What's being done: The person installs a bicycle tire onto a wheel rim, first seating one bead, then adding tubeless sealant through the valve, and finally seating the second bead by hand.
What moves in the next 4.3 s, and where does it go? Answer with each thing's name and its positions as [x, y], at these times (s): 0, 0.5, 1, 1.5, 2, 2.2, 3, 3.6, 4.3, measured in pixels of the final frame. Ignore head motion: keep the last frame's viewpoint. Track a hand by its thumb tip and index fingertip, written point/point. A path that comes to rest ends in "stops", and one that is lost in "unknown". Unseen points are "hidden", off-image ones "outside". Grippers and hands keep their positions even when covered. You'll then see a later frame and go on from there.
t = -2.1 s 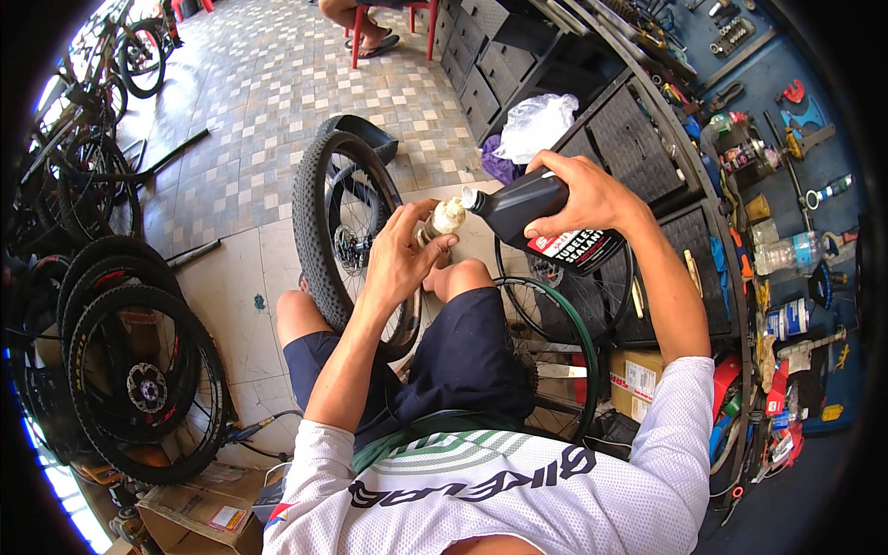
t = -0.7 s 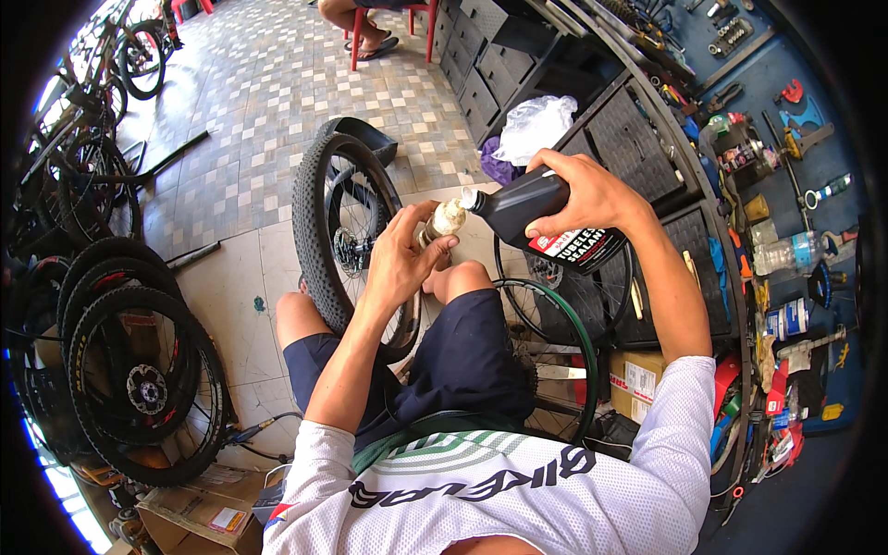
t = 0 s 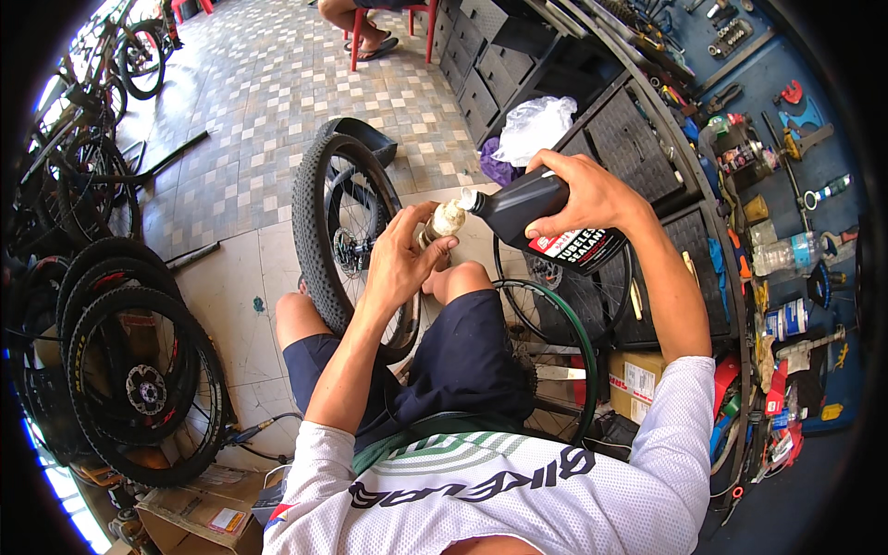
left hand: [454, 244]/[435, 208] [455, 244]/[435, 208] [455, 244]/[436, 208] [455, 244]/[436, 207] [455, 244]/[436, 207] [454, 242]/[434, 204] [455, 244]/[435, 208] [455, 242]/[435, 207] [441, 228]/[429, 196]
right hand: [536, 230]/[537, 176] [536, 231]/[535, 176] [536, 231]/[536, 175] [535, 229]/[535, 174] [536, 230]/[535, 174] [536, 229]/[535, 173] [536, 230]/[532, 172] [534, 230]/[531, 174] [582, 209]/[608, 178]

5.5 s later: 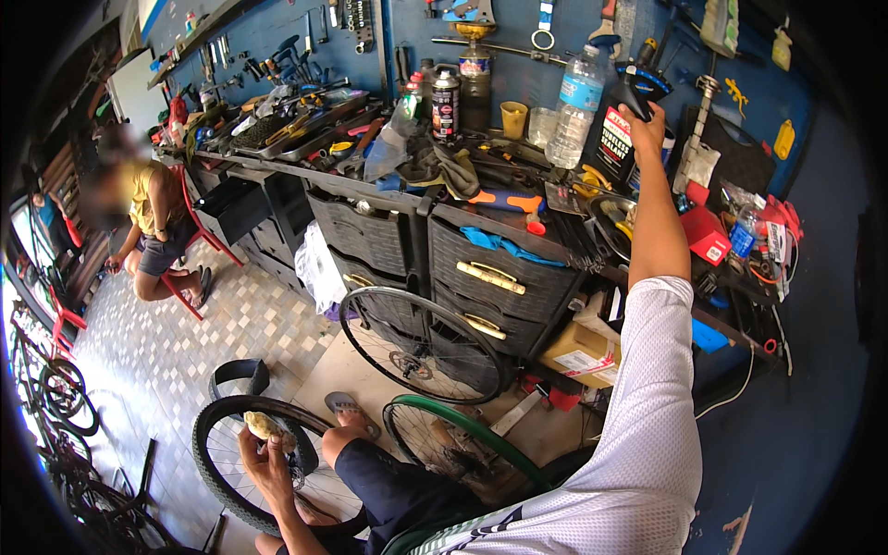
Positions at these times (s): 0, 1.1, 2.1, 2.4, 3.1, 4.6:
small whitish sealant applicator bottle: [264, 427] [275, 435] [228, 419] [250, 410] [333, 427] [363, 451]
bicycle wheel with knobby black tire: [282, 465] [282, 465] [282, 465] [282, 465] [280, 454] [273, 449]
left hand: [273, 435]/[258, 423] [286, 444]/[264, 428] [239, 431]/[219, 416] [227, 475]/[195, 478] [251, 470]/[223, 458] [250, 471]/[218, 460]
right hand: [617, 104]/[643, 104] [627, 121]/[644, 112] [239, 441]/[231, 411] [256, 427]/[252, 405] [331, 434]/[331, 417] [354, 453]/[372, 451]

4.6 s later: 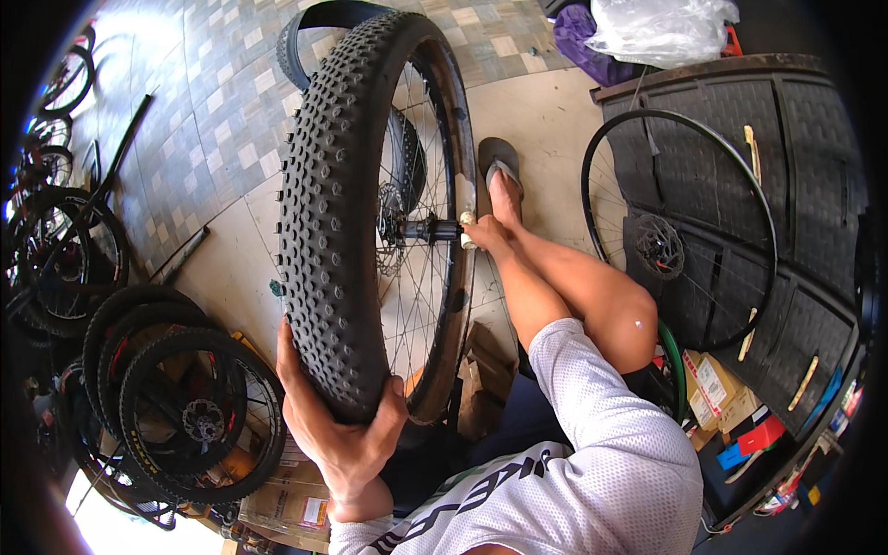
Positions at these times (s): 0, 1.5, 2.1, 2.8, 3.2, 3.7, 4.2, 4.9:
bicycle wheel with knobby black tire: [388, 226] [387, 226] [387, 226] [386, 226] [389, 226] [391, 226] [394, 225] [421, 211]
left hand: [392, 386]/[283, 318] [387, 376]/[279, 307] [390, 373]/[280, 307] [389, 372]/[279, 307] [388, 371]/[281, 306] [388, 372]/[282, 305] [388, 362]/[287, 297] [399, 273]/[303, 206]

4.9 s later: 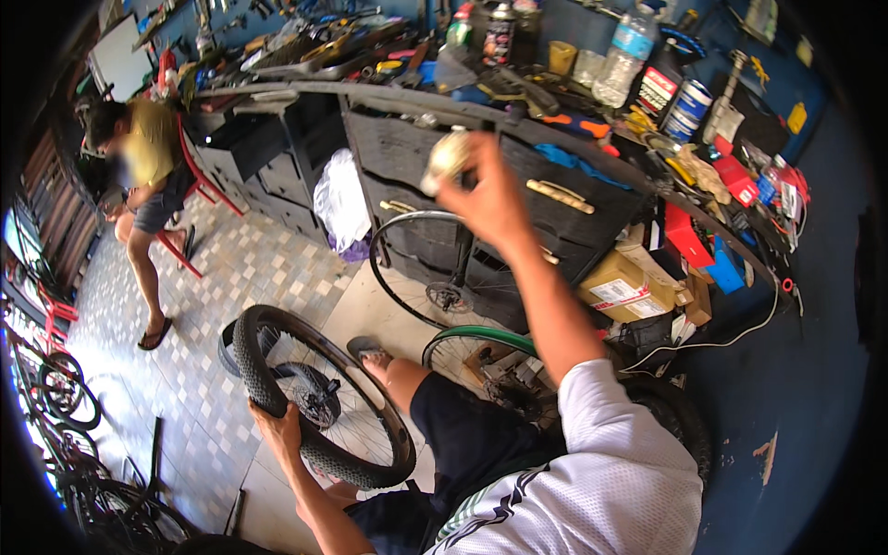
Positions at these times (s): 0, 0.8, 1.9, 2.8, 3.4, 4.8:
small whitish sealant applicator bottle: [447, 161] [600, 121] stops
bicycle wheel with knobby black tire: [322, 397] [319, 401] [283, 381] [246, 346] [241, 361] [210, 321]
left hand: [289, 405]/[246, 397] [284, 376]/[253, 385] [221, 362]/[208, 368] [169, 343]/[153, 340] [169, 358]/[154, 345] [160, 385]/[134, 356]
right hand: [435, 184]/[456, 149] [590, 135]/[615, 108] [383, 414]/[374, 423] [358, 376]/[351, 381] [344, 387]/[343, 396] [341, 364]/[334, 374]

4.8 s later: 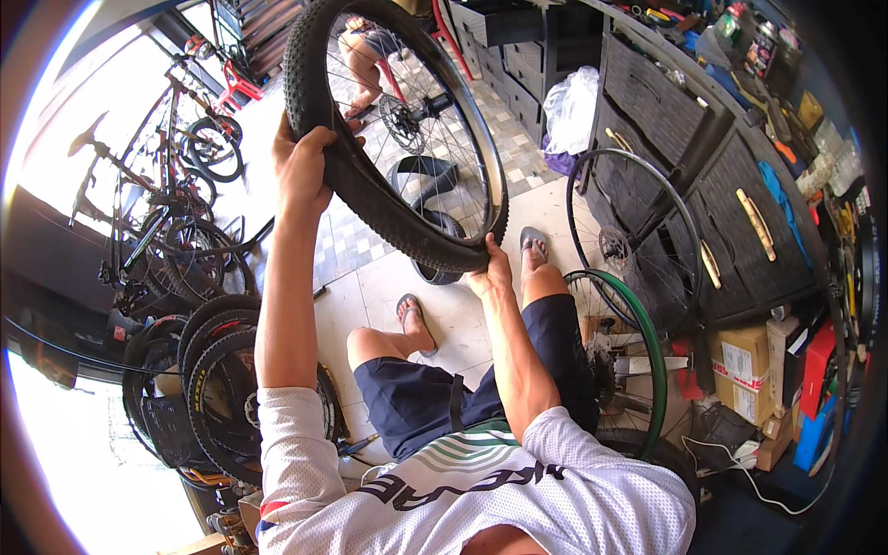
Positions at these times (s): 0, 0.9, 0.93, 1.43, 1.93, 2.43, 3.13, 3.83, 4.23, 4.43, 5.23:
bicycle wheel with knobby black tire: [405, 122] [334, 111] [333, 108] [307, 111] [303, 129] [305, 143] [315, 146] [330, 175] [343, 193] [343, 206] [351, 224]
left hand: [331, 134]/[322, 105] [225, 231]/[204, 176] [219, 238]/[198, 183] [179, 305]/[158, 261] [169, 276]/[178, 275] [169, 261]/[182, 266] [162, 254]/[179, 258] [161, 248]/[177, 250] [177, 250]/[187, 250] [180, 245]/[186, 247] [316, 53]/[275, 31]
right hand: [491, 232]/[480, 236] [464, 216]/[446, 223] [463, 216]/[444, 223] [483, 177]/[463, 183] [489, 139]/[478, 154] [499, 126]/[488, 134] [519, 75]/[516, 86] [527, 49]/[523, 62] [501, 41]/[502, 50] [498, 46]/[501, 57] [464, 40]/[480, 43]

